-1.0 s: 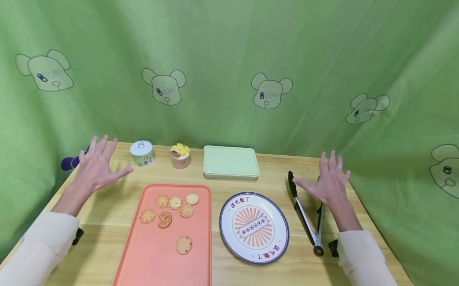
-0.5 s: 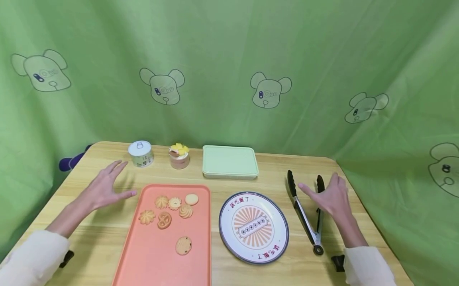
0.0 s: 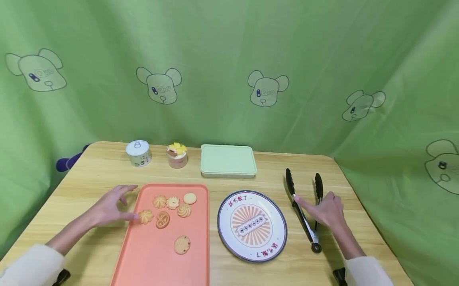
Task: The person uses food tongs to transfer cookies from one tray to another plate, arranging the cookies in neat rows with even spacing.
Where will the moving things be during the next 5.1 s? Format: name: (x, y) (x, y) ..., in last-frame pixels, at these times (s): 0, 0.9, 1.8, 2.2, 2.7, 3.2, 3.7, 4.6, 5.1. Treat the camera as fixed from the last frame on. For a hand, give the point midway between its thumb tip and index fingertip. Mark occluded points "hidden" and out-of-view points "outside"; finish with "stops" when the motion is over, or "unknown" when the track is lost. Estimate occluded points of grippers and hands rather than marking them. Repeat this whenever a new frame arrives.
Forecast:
black-tipped metal tongs: (307, 208) (309, 207) (291, 183) (269, 185) (243, 192) (228, 208) (219, 214) (219, 215) (222, 212)
left hand: (151, 199) (152, 215) stops
right hand: (324, 195) (316, 202) (299, 178) (276, 181) (251, 189) (236, 206) (228, 213) (228, 214) (232, 211)

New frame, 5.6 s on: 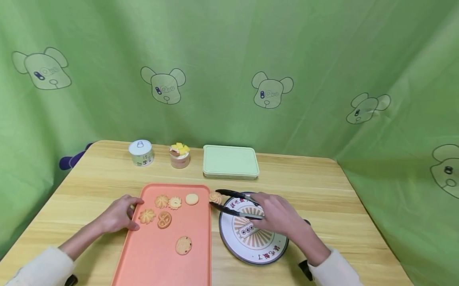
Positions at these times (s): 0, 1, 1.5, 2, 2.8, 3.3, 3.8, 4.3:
black-tipped metal tongs: (252, 208) (280, 220) (267, 206) (238, 201) (224, 203) (228, 200) (245, 200) (276, 207)
swirl butter cookie: (216, 198) (245, 207) stops
plain pale round cookie: (191, 199) (191, 199) (191, 199) (191, 199) (192, 199) (194, 195) (210, 192) (240, 193)
right hand: (261, 207) (290, 218) (275, 205) (247, 199) (234, 203) (239, 199) (254, 199) (286, 205)

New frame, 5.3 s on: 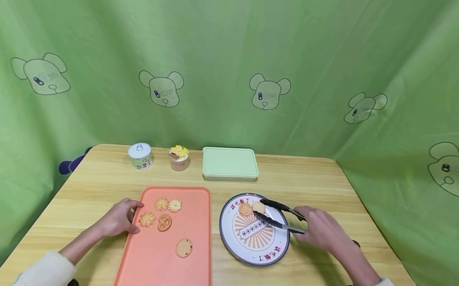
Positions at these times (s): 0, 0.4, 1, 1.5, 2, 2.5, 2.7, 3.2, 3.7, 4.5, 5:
black-tipped metal tongs: (293, 221) (291, 214) (251, 204) (223, 205) (209, 208) (208, 207) (211, 207) (225, 207) (251, 213) (272, 232) (267, 230)
pale scalloped cookie: (175, 206) (175, 206) (175, 206) (175, 206) (175, 206) (176, 204) (178, 202) (190, 202) (215, 204) (237, 221) (236, 222)
right hand: (305, 220) (299, 212) (262, 203) (232, 204) (219, 209) (219, 209) (221, 207) (236, 207) (261, 212) (284, 229) (277, 226)

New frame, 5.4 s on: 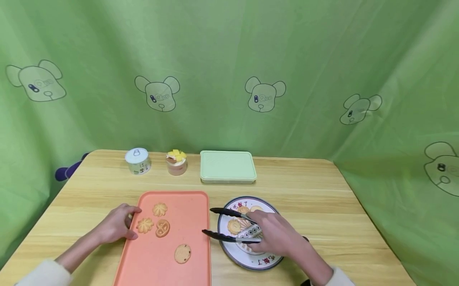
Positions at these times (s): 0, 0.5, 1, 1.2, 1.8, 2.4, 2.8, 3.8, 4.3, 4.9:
black-tipped metal tongs: (248, 230) (228, 244) (223, 251) (223, 251) (236, 241) (262, 232) (284, 235) (284, 235) (262, 217) (219, 216)
chocolate chip cookie: (183, 253) (183, 253) (183, 253) (183, 250) (196, 236) (223, 221) (246, 220) (249, 226) stops
right hand: (259, 228) (239, 242) (234, 248) (234, 247) (247, 239) (273, 231) (295, 234) (294, 232) (272, 215) (230, 215)

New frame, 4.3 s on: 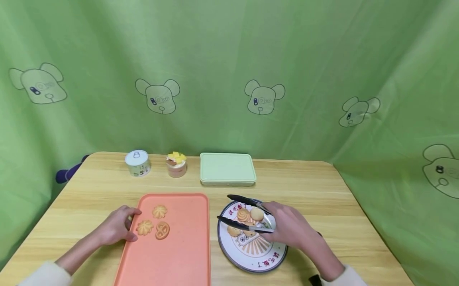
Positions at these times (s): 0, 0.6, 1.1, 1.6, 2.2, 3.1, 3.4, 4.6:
black-tipped metal tongs: (262, 219) (218, 218) (201, 229) (196, 231) (204, 228) (254, 221) (269, 224) (304, 243)
pretzel-shaped cookie: (163, 230) (163, 230) (163, 230) (163, 230) (169, 228) (218, 211) (232, 212) (266, 228)
right hand: (272, 217) (230, 218) (214, 230) (209, 232) (216, 230) (264, 221) (279, 223) (314, 244)

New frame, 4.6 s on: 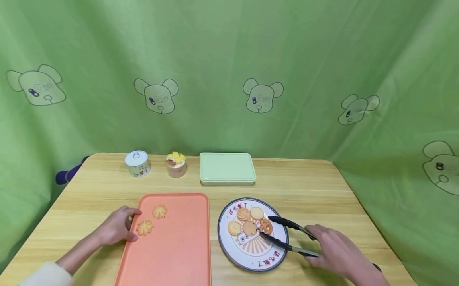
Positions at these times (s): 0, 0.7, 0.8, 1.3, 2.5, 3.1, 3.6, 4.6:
black-tipped metal tongs: (304, 241) (280, 214) (267, 210) (227, 201) (191, 211) (194, 210) (210, 213) (263, 228)
golden flower-shaped cookie: (160, 211) (160, 211) (160, 211) (160, 211) (160, 211) (162, 211) (173, 212) (223, 220)
right hand: (314, 242) (289, 213) (278, 208) (236, 200) (204, 215) (207, 212) (221, 212) (274, 227)

